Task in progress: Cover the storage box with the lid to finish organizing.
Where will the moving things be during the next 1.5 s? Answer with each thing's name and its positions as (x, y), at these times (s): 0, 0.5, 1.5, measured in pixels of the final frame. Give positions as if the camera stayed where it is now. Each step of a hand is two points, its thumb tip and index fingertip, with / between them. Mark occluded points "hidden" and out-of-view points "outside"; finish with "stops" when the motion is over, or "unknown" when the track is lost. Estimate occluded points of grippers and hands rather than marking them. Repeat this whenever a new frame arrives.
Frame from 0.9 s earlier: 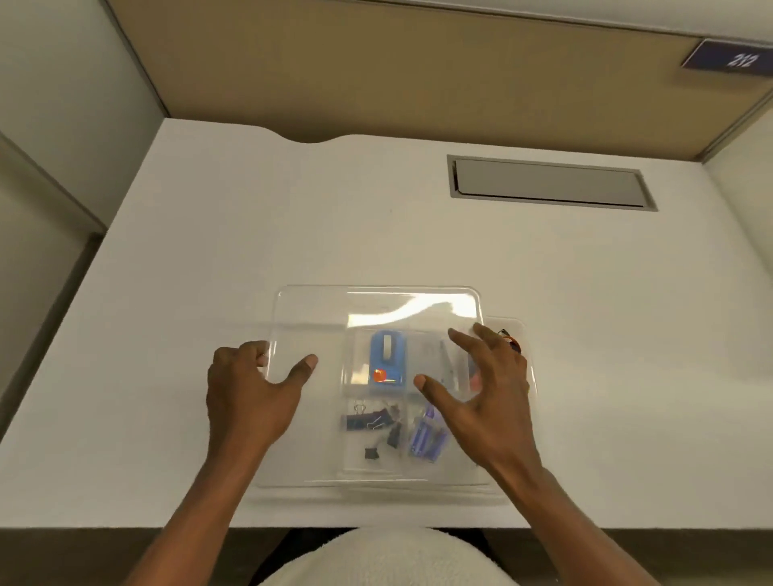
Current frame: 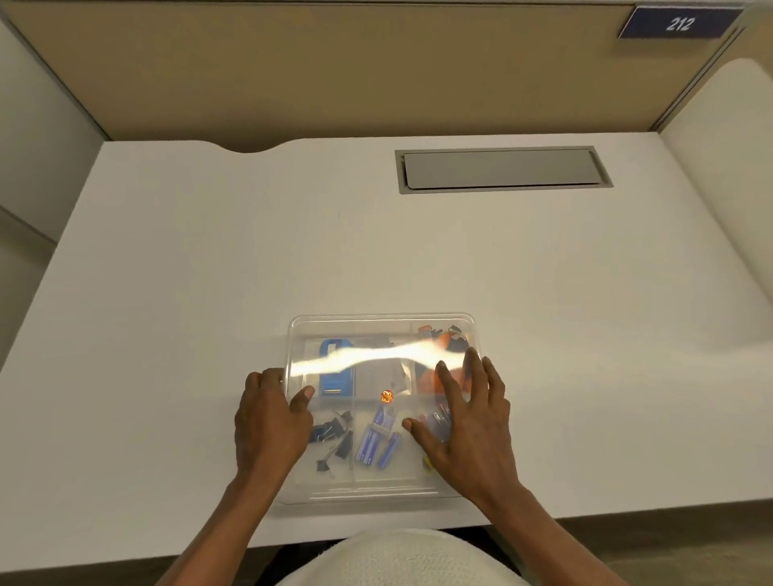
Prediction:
left hand: (308, 391)/(288, 381) (328, 391)/(280, 354) (360, 386)/(308, 326)

